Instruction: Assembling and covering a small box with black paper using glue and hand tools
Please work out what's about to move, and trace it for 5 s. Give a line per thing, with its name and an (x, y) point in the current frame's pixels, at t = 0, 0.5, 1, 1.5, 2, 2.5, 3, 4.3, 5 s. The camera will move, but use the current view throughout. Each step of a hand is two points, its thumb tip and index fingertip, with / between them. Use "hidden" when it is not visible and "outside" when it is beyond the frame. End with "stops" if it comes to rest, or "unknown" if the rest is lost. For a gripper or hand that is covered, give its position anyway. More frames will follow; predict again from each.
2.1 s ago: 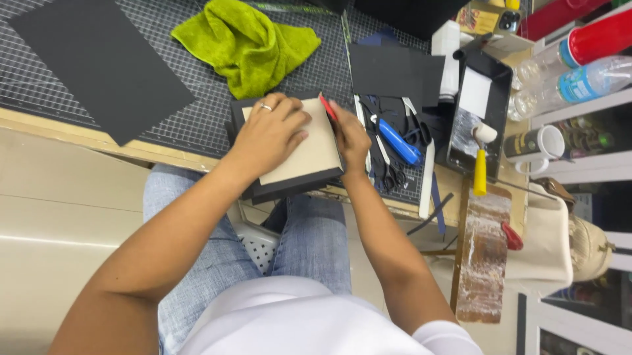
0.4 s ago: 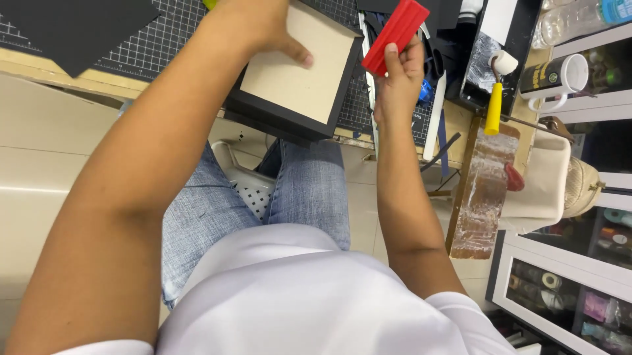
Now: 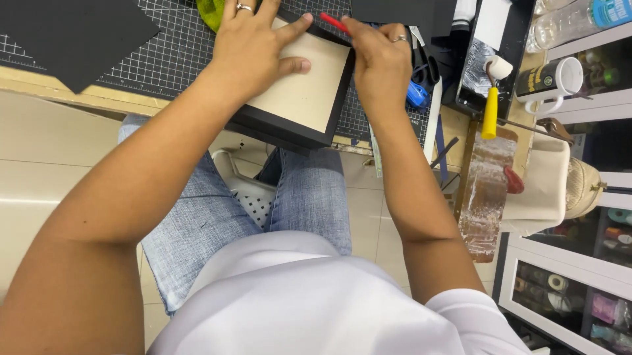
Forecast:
red plastic squeegee: (339, 25) (349, 27) (346, 45) (353, 63) (340, 51) (307, 40) (295, 35) (268, 6) (296, 32)
left hand: (312, 65)/(310, 15) (314, 54)/(308, 17) (314, 55)/(307, 15) (314, 56)/(307, 15) (312, 51)/(301, 18) (315, 150)/(298, 98) (317, 149)/(294, 99) (320, 142)/(295, 98) (317, 139)/(289, 112)
right hand: (357, 34)/(347, 19) (366, 43)/(359, 24) (371, 59)/(354, 39) (376, 76)/(361, 60) (366, 64)/(345, 45) (330, 48)/(311, 35) (325, 43)/(300, 30) (285, 25)/outside (312, 45)/(299, 33)

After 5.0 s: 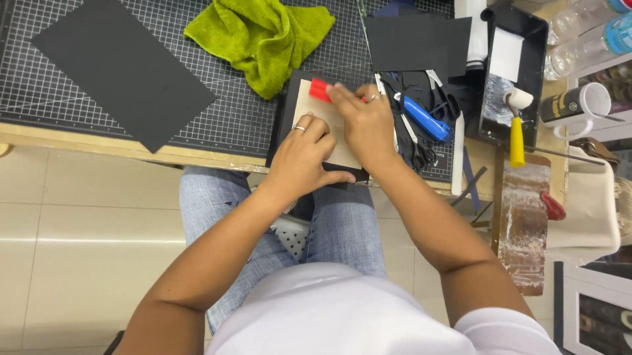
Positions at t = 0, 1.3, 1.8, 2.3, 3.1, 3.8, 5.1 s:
red plastic squeegee: (326, 92) (372, 89) (373, 104) (384, 82) (381, 92) (385, 84) (390, 123)
left hand: (347, 178)/(322, 157) (355, 180)/(322, 155) (349, 175)/(322, 157) (352, 180)/(321, 155) (352, 180)/(321, 154) (352, 182)/(322, 154) (314, 112)/(291, 99)
right hand: (340, 101)/(328, 92) (404, 108)/(378, 84) (392, 114)/(377, 104) (408, 99)/(394, 81) (396, 110)/(388, 93) (396, 89)/(387, 79) (402, 131)/(392, 115)

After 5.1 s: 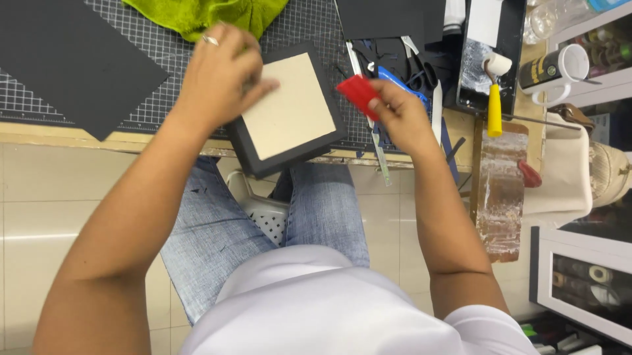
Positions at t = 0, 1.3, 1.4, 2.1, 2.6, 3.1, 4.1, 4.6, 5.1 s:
red plastic squeegee: (360, 96) (341, 107) (339, 103) (342, 99) (353, 128) (334, 67) (325, 39) (354, 139) (326, 159)
green cloth: (205, 14) (205, 14) (205, 14) (205, 14) (205, 14) (205, 14) (205, 14) (260, 28) (296, 38)
left hand: (277, 87)/(248, 72) (295, 71)/(286, 41) stops
right hand: (373, 104)/(362, 86) (343, 105)/(338, 90) (345, 108)/(340, 90) (340, 100)/(337, 78) (352, 132)/(347, 113) (333, 66)/(329, 45) (323, 41)/(323, 17) (342, 151)/(339, 115) (332, 154)/(312, 130)

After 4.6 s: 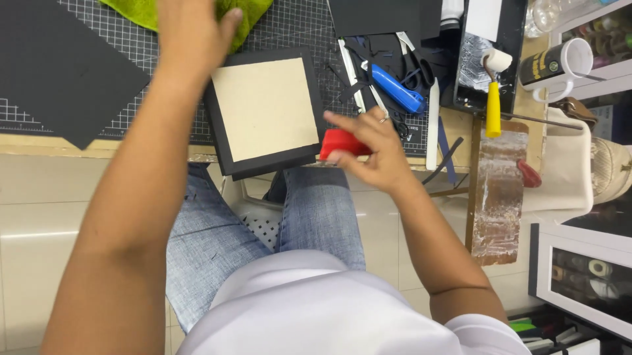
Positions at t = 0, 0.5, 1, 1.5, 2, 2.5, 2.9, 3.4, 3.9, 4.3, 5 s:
red plastic squeegee: (346, 144) (317, 163) (316, 160) (325, 123) (309, 62) (327, 132) (328, 130) (340, 135) (355, 136) (320, 54) (377, 122)
green cloth: (235, 36) (274, 45) (250, 33) (115, 42) stops
right hand: (333, 157)/(330, 119) (324, 158)/(302, 133) (326, 156)/(304, 129) (339, 124)/(332, 99) (318, 72)/(304, 49) (345, 124)/(325, 120) (346, 124)/(324, 122) (347, 139)/(342, 124) (353, 145)/(355, 125) (323, 61)/(322, 40) (365, 136)/(379, 102)

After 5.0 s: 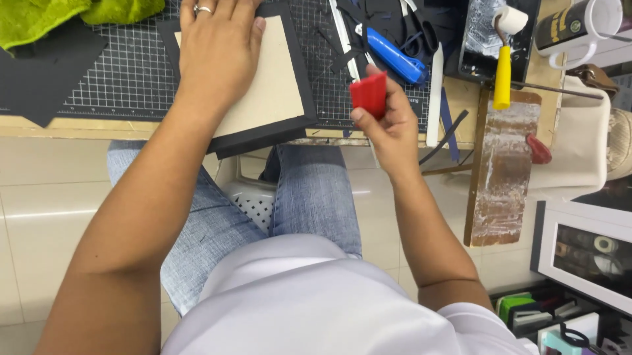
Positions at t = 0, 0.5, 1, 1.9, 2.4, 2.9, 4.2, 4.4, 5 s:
red plastic squeegee: (368, 96) (337, 82) (332, 75) (324, 28) (320, 18) outside outside (304, 9) outside
right hand: (355, 112)/(371, 73) (324, 80)/(333, 71) (316, 77)/(328, 63) (309, 22)/(321, 16) (306, 19)/(320, 9) outside outside (324, 29)/(314, 6) outside

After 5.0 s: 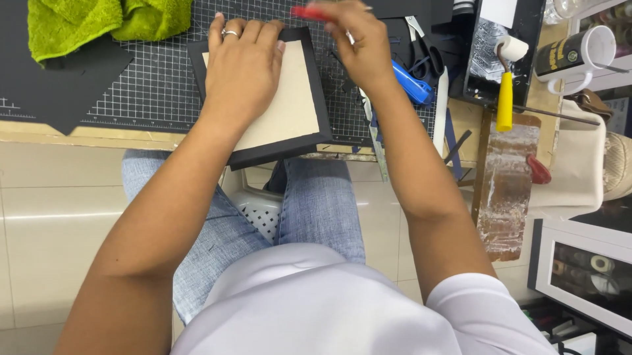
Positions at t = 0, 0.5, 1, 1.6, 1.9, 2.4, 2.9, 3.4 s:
red plastic squeegee: (313, 14) (316, 101) (340, 124) (334, 125) (333, 127) (336, 121) (315, 48) (345, 61)
left hand: (281, 46)/(279, 24) (281, 43)/(277, 28) (281, 42)/(277, 26) (282, 41)/(278, 24) (282, 43)/(278, 25) (281, 42)/(279, 24) (282, 44)/(278, 25) (268, 41)/(265, 2)
right hand: (333, 22)/(313, 9) (335, 99)/(318, 92) (337, 126)/(339, 94) (331, 125)/(328, 100) (330, 128)/(323, 107) (333, 127)/(326, 103) (319, 51)/(311, 28) (342, 63)/(349, 39)

